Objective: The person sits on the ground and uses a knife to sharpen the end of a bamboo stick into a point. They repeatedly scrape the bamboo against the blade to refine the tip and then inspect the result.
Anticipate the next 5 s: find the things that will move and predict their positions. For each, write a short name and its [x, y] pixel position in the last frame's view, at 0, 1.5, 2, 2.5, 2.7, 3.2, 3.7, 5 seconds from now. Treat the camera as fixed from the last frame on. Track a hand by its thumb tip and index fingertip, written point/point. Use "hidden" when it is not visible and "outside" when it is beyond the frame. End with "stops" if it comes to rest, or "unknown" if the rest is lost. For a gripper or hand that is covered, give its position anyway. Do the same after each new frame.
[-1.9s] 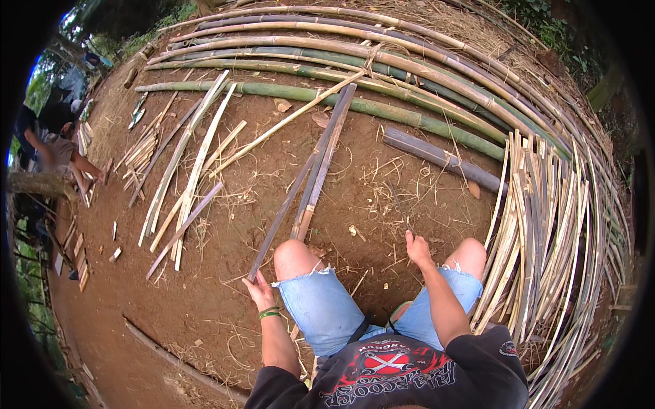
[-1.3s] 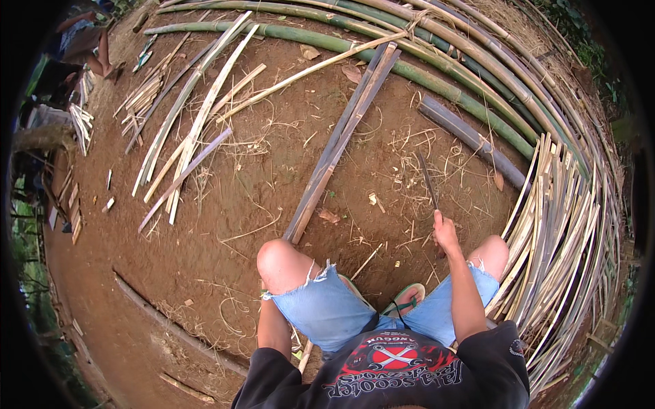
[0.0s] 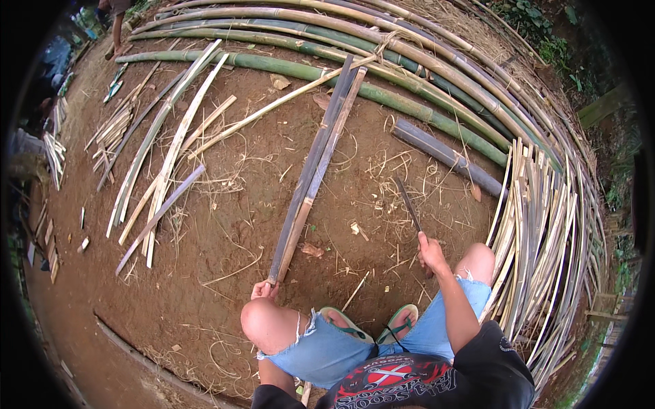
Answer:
machete knife: [411, 213] [401, 239] [392, 210] [377, 211] [376, 208] [384, 206] [381, 214] [424, 231]
long dark bamboo strip: [307, 172] [329, 138] stops
flat grey and tan bamboo stick: hidden hidden hidden [522, 265] [515, 258] [512, 253] [517, 190] [385, 167]
left hand: [266, 283]/[265, 282] [219, 235]/[220, 241] [373, 224]/[379, 234] [372, 234]/[366, 241] [369, 231]/[362, 238] [377, 226]/[370, 236] [374, 233]/[367, 242] [339, 161]/[336, 169]
right hand: [421, 232]/[421, 249] [408, 240]/[409, 255] [392, 227]/[375, 241] [514, 267]/[521, 267] [509, 279]/[516, 278] [509, 276]/[509, 277] [514, 212]/[518, 208] [435, 248]/[433, 256]

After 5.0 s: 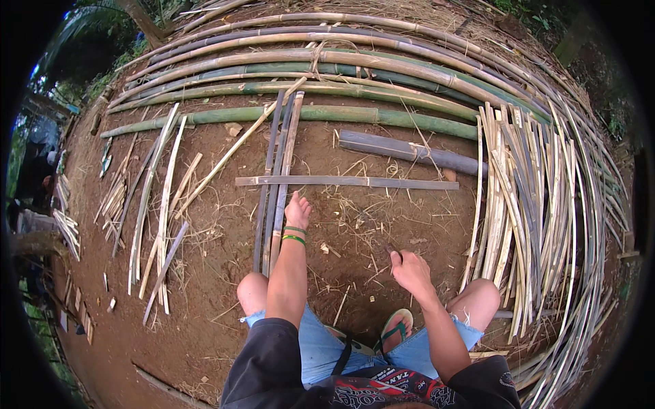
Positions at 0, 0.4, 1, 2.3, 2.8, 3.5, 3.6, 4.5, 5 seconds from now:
machete knife: [383, 239] [384, 231] [384, 237] [380, 240] [379, 240] [382, 239] [381, 239] [372, 250] [366, 248]
flat grey and tan bamboo stick: [346, 182] [353, 177] [351, 174] [347, 164] [359, 159] [334, 192] [338, 184] [352, 262] [286, 252]
left hand: [298, 190]/[302, 197] [286, 171]/[296, 176] [293, 165]/[299, 174] [293, 155]/[282, 154] [280, 124]/[296, 143] [128, 107]/[160, 132] [120, 101]/[162, 104] unknown
right hand: [396, 255]/[401, 261] [399, 245]/[403, 258] [397, 248]/[402, 261] [389, 252]/[394, 266] [387, 248]/[392, 261] [385, 245]/[391, 252] [384, 246]/[390, 256] [372, 256]/[379, 279] [367, 255]/[374, 276]

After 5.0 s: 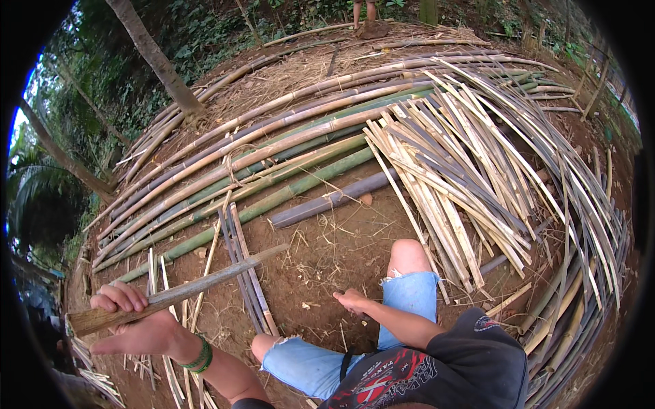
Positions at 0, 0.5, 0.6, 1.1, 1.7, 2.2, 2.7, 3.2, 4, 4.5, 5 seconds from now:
machete knife: [330, 288] [330, 288] [333, 288] [332, 284] [324, 281] [208, 322] [248, 301] [232, 304] [216, 341] [267, 282] [269, 282]
flat grey and tan bamboo stick: [205, 283] [205, 285] [210, 282] [205, 277] [192, 287] [208, 316] [213, 316] [215, 313] [215, 313] [217, 306] [218, 303]
left hand: [89, 347]/[113, 306] [82, 342]/[111, 313] [87, 350]/[113, 312] [88, 347]/[117, 304] [92, 360]/[117, 311] outside/[148, 370] outside/[162, 382] outside/[156, 385] outside/[159, 383] outside/[153, 378] outside/[151, 376]
right hand: [334, 293]/[348, 305] [334, 293]/[347, 306] [335, 293]/[348, 306] [338, 291]/[348, 306] [334, 291]/[345, 306] [272, 331]/[287, 332] [288, 318]/[302, 328] [280, 337]/[293, 342] [278, 338]/[292, 339] [292, 303]/[304, 311] [297, 297]/[310, 307]

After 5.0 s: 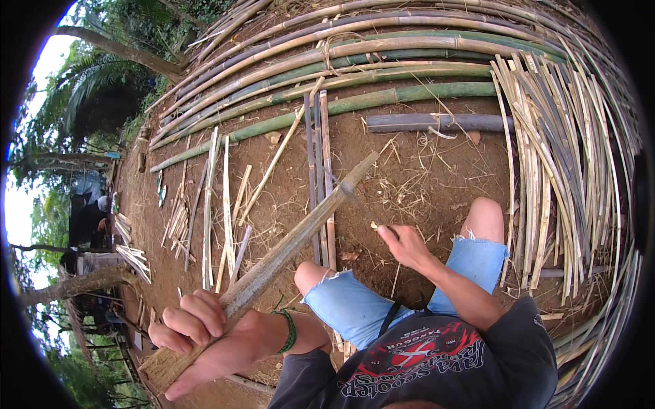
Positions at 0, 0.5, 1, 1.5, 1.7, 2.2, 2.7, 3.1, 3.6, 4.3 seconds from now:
machete knife: [353, 198] [277, 257] [360, 195] [363, 193] [371, 200] [377, 174] [367, 205] [383, 194] [392, 198] [373, 207]
flat grey and tan bamboo stick: [295, 239] [298, 246] [297, 232] [309, 231] [313, 227] [293, 238] [315, 277] [330, 253] [326, 250] [333, 258]
left hand: [172, 404]/[182, 343] outside/[200, 363] [177, 408]/[192, 351] outside/[204, 362] outside/[203, 362] [157, 387]/[178, 329] outside/[203, 406] outside outside outside
right hand: [381, 228]/[387, 241] [360, 274]/[368, 274] [386, 224]/[393, 235] [389, 223]/[396, 237] [395, 222]/[403, 235] [400, 201]/[409, 218] [392, 242]/[402, 253] [403, 220]/[412, 233] [408, 215]/[419, 230] [402, 238]/[412, 254]

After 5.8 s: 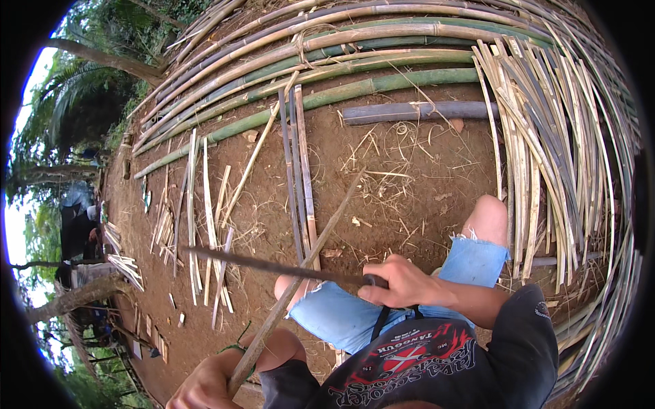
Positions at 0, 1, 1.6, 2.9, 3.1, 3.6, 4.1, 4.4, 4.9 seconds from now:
machete knife: [292, 270] [368, 199] [353, 215] [362, 205] [379, 194] [352, 192] [364, 189] [372, 196] [378, 188]
flat grey and tan bamboo stick: [309, 261] [307, 261] [304, 245] [300, 248] [293, 254] [290, 243] [290, 246] [289, 248] [287, 250]
left hand: outside outside outside outside outside outside/[150, 408] outside/[147, 402] outside/[149, 394] outside/[144, 386]
right hand: [362, 291]/[371, 283] [392, 229]/[401, 242] [384, 240]/[396, 250] [386, 229]/[397, 233] [385, 217]/[396, 223] [372, 229]/[379, 248] [380, 216]/[391, 235] [382, 219]/[391, 235] [390, 205]/[398, 228]

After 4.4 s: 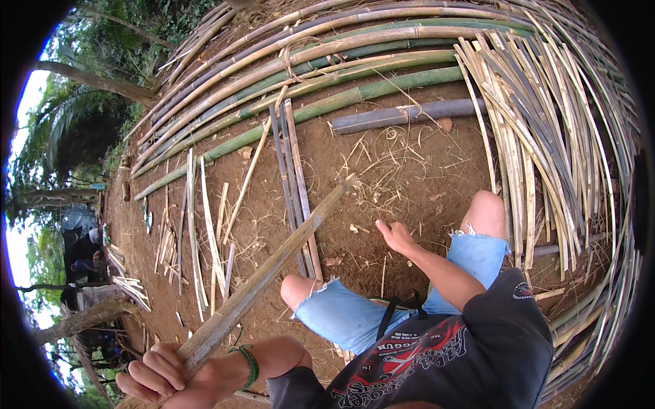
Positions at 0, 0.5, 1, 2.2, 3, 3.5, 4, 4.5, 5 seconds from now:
machete knife: [364, 204] [370, 196] [337, 208] [369, 202] [364, 197] [333, 215] [375, 198] [288, 213] [309, 209]
flat grey and tan bamboo stick: [281, 258] [279, 260] [273, 263] [274, 267] [271, 262] [268, 262] [263, 255] [232, 264] [251, 270]
left hand: outside/[158, 398] outside/[153, 390] outside/[157, 397] outside/[161, 398] outside/[155, 390] outside/[152, 386] [123, 407]/[133, 370] [99, 383]/[112, 340] outside/[137, 374]
right hand: [376, 226]/[387, 240] [383, 211]/[394, 233] [358, 240]/[370, 258] [381, 223]/[392, 239] [375, 216]/[386, 236] [365, 228]/[377, 244] [381, 212]/[391, 231] [327, 256]/[338, 267] [338, 251]/[349, 267]

